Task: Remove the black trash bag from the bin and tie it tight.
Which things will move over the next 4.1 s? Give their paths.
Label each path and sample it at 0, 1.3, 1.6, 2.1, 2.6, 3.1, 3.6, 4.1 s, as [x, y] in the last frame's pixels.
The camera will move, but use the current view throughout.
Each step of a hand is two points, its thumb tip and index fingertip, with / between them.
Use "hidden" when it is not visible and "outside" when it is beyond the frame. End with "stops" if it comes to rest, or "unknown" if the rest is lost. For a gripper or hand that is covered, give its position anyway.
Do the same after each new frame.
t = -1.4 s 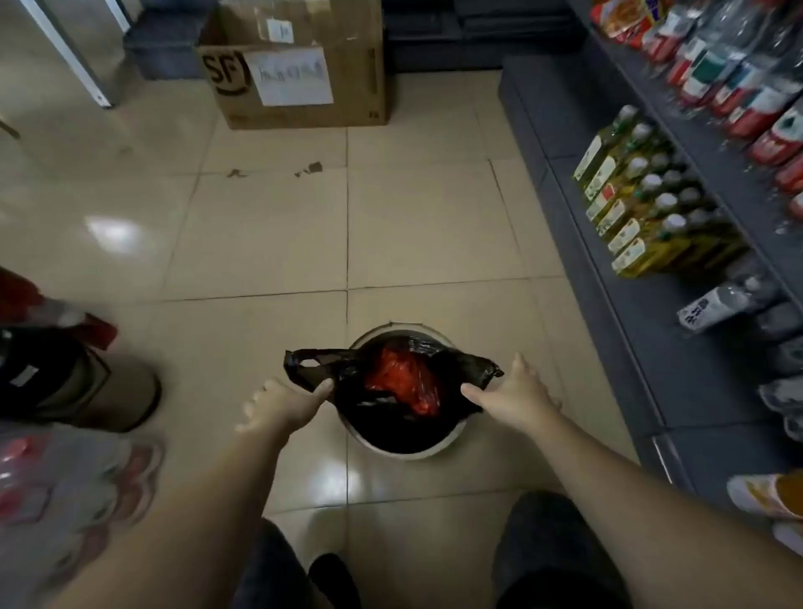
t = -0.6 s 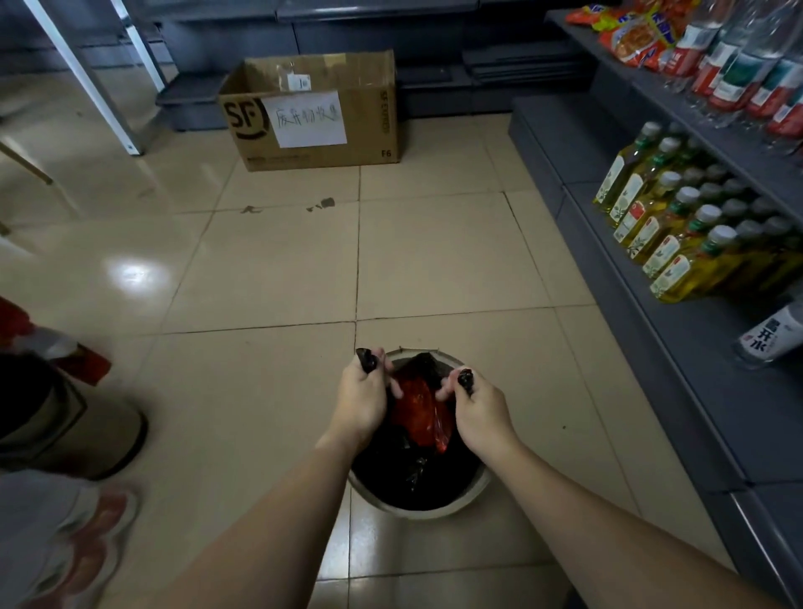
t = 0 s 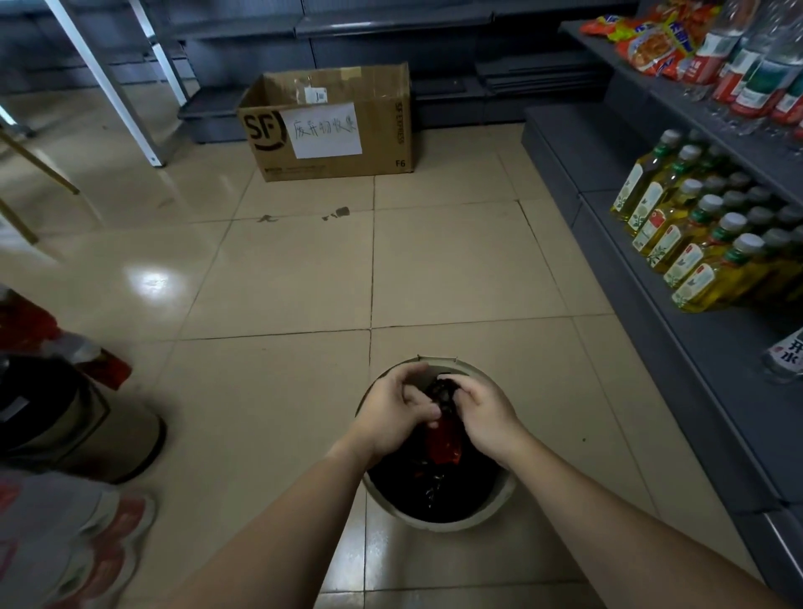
black trash bag: [435, 462] [436, 463] [434, 463] [424, 453] [422, 453] [428, 461] [421, 451] [421, 410]
left hand: [436, 410]/[431, 369] [430, 399]/[433, 408] [434, 393]/[439, 412] [413, 369]/[403, 382] [422, 370]/[419, 379] [432, 392]/[443, 387] [374, 420]/[368, 382] [368, 405]/[362, 371]
right hand: [459, 393]/[437, 381] [445, 402]/[443, 402] [439, 413]/[450, 405] [476, 444]/[481, 451] [475, 417]/[467, 415] [433, 421]/[433, 391] [448, 426]/[433, 413] [462, 397]/[446, 374]

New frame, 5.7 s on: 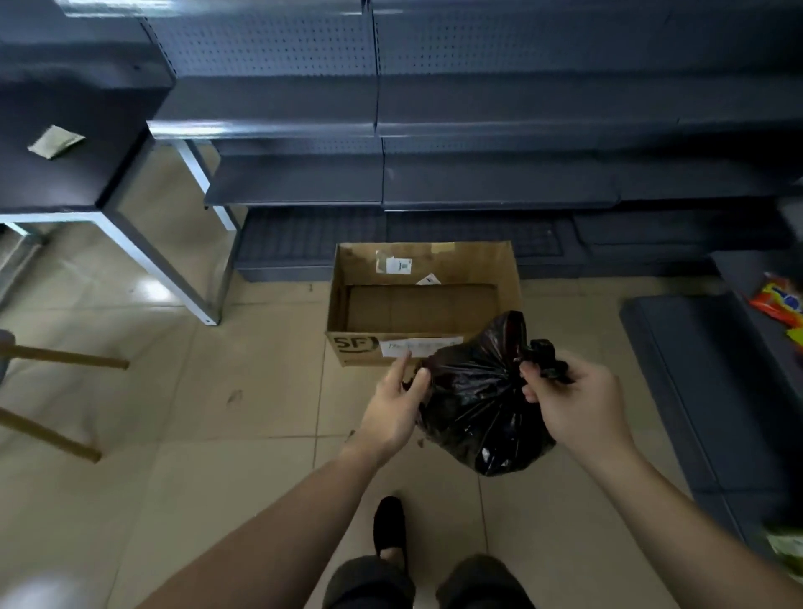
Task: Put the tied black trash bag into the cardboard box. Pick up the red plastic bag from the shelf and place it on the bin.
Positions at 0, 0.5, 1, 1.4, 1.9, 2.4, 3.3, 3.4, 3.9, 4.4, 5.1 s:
black trash bag: [487, 399] [443, 220] [424, 265] [420, 290] [435, 260] hidden hidden hidden hidden hidden hidden
left hand: [425, 364]/[407, 348] [417, 225]/[405, 229] [413, 263]/[406, 263] [412, 288]/[405, 285] [445, 227]/[438, 225] outside unknown
right hand: [524, 367]/[522, 370] [462, 207]/[461, 202] [434, 261]/[433, 260] [425, 281]/[422, 278] [461, 230]/[472, 229] outside unknown

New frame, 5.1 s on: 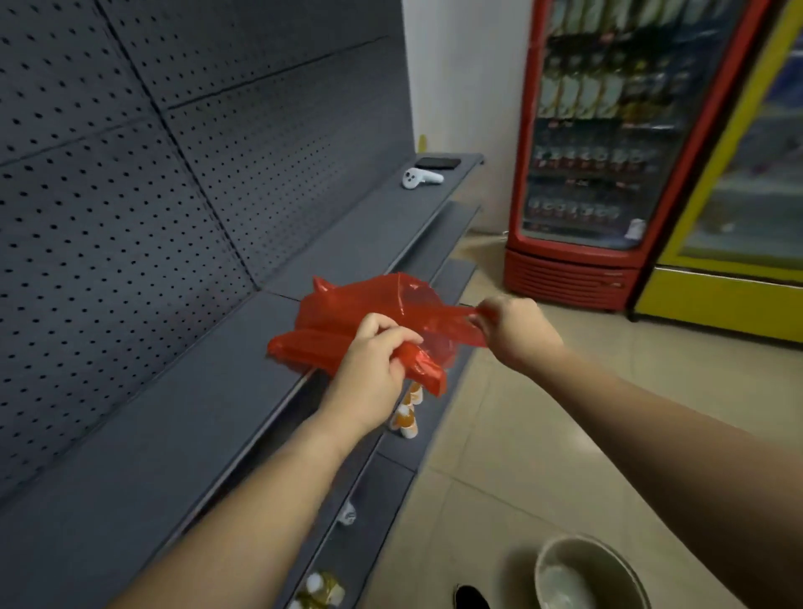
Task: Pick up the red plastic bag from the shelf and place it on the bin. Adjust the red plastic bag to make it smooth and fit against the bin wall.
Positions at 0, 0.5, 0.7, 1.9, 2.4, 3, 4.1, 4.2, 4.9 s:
red plastic bag: [370, 326] [664, 556] outside outside outside [601, 601] [601, 594] [600, 593] [593, 602]
left hand: [392, 357]/[420, 344] [586, 539]/[639, 544] [631, 572]/[659, 573] [565, 577]/[572, 570] [582, 574]/[567, 544] [568, 545]/[559, 551] [563, 579]/[568, 550] [558, 582]/[565, 557] outside/[546, 606]
right hand: [473, 315]/[480, 322] [758, 590]/[756, 595] outside outside outside/[642, 593] [648, 585]/[649, 591] outside/[651, 596] outside/[650, 605] outside

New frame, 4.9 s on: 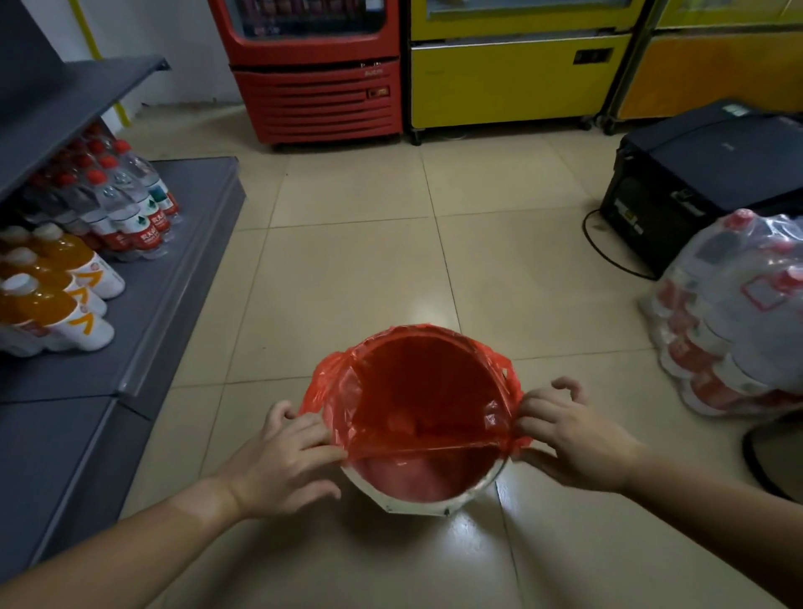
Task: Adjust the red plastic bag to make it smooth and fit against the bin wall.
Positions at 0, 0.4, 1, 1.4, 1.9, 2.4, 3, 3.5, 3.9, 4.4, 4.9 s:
red plastic bag: [414, 402] [422, 408] [418, 398] [416, 403] [421, 406] [417, 401] [423, 423] [425, 420] [424, 416] [425, 421] [421, 425]
round beige trash bin: [420, 423] [420, 423] [420, 423] [420, 423] [420, 423] [408, 378] [414, 407] [417, 408] [419, 405] [420, 414] [418, 421]
left hand: [341, 492]/[344, 457] [360, 489]/[347, 472] [343, 469]/[338, 467] [338, 421]/[336, 424] [359, 351]/[354, 350] [352, 327]/[350, 338] [344, 340]/[344, 350] [346, 351]/[360, 350] [368, 339]/[364, 344] [363, 343]/[362, 351] [328, 396]/[328, 396]
right hand: [516, 451]/[512, 432] [512, 470]/[509, 453] [509, 458]/[501, 462] [514, 414]/[512, 409] [493, 340]/[496, 341] [485, 322]/[487, 330] [474, 331]/[480, 340] [464, 327]/[462, 341] [453, 329]/[460, 339] [451, 332]/[461, 347] [456, 336]/[462, 349]

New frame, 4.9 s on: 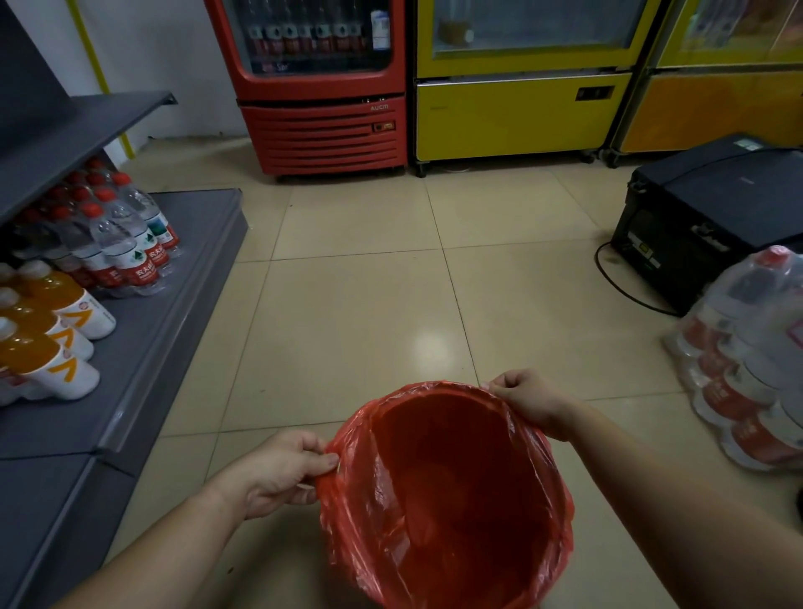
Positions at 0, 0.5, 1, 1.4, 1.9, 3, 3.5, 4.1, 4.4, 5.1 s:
round beige trash bin: [447, 496] [443, 509] [446, 524] stops
left hand: [339, 460]/[339, 460] [341, 493]/[327, 502] [329, 523]/[327, 530] [326, 537]/[319, 553] [338, 496]/[329, 512] [338, 492]/[340, 503] [322, 496]/[327, 498] [326, 464]/[331, 469] [332, 482]/[318, 509] [339, 578]/[340, 573]
right hand: [482, 387]/[488, 401] [535, 425]/[541, 438] [547, 476]/[548, 490] [555, 471]/[570, 504] [547, 469]/[569, 504] [534, 466]/[535, 480] [549, 462]/[544, 477] [536, 442]/[546, 467] [544, 462]/[569, 473] [545, 558]/[543, 577]

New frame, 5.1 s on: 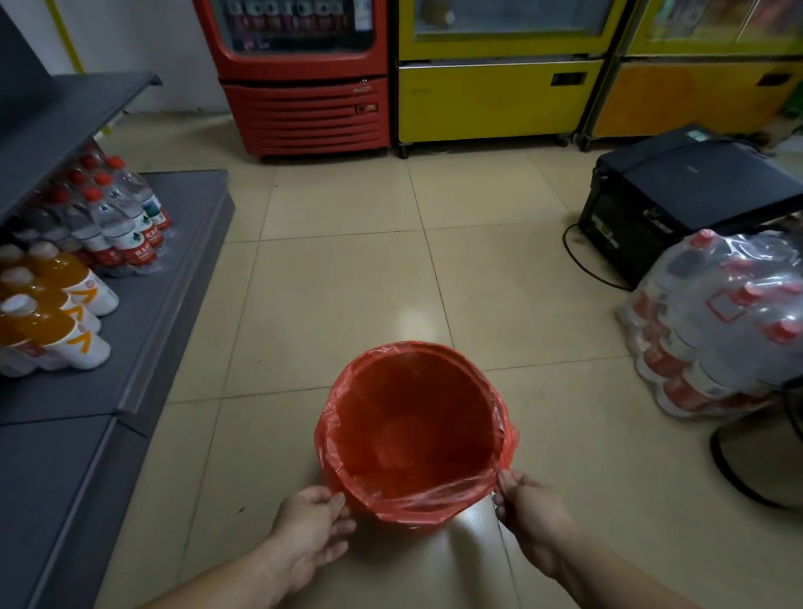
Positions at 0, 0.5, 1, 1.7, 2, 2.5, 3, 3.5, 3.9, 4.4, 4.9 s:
left hand: [337, 497]/[338, 493] [332, 419]/[335, 428] [315, 405]/[319, 412] [326, 409]/[319, 434] [384, 493]/[371, 515] [372, 518]/[373, 522] [371, 525]/[370, 528] [328, 416]/[339, 430] [330, 426]/[333, 441] [308, 397]/[314, 399] [343, 398]/[339, 415]
right hand: [499, 477]/[496, 488] [495, 419]/[497, 432] [503, 397]/[505, 410] [508, 400]/[510, 418] [479, 471]/[487, 499] [491, 484]/[489, 502] [498, 477]/[496, 485] [494, 399]/[493, 413] [495, 399]/[508, 420] [505, 372]/[502, 373] [481, 382]/[480, 393]

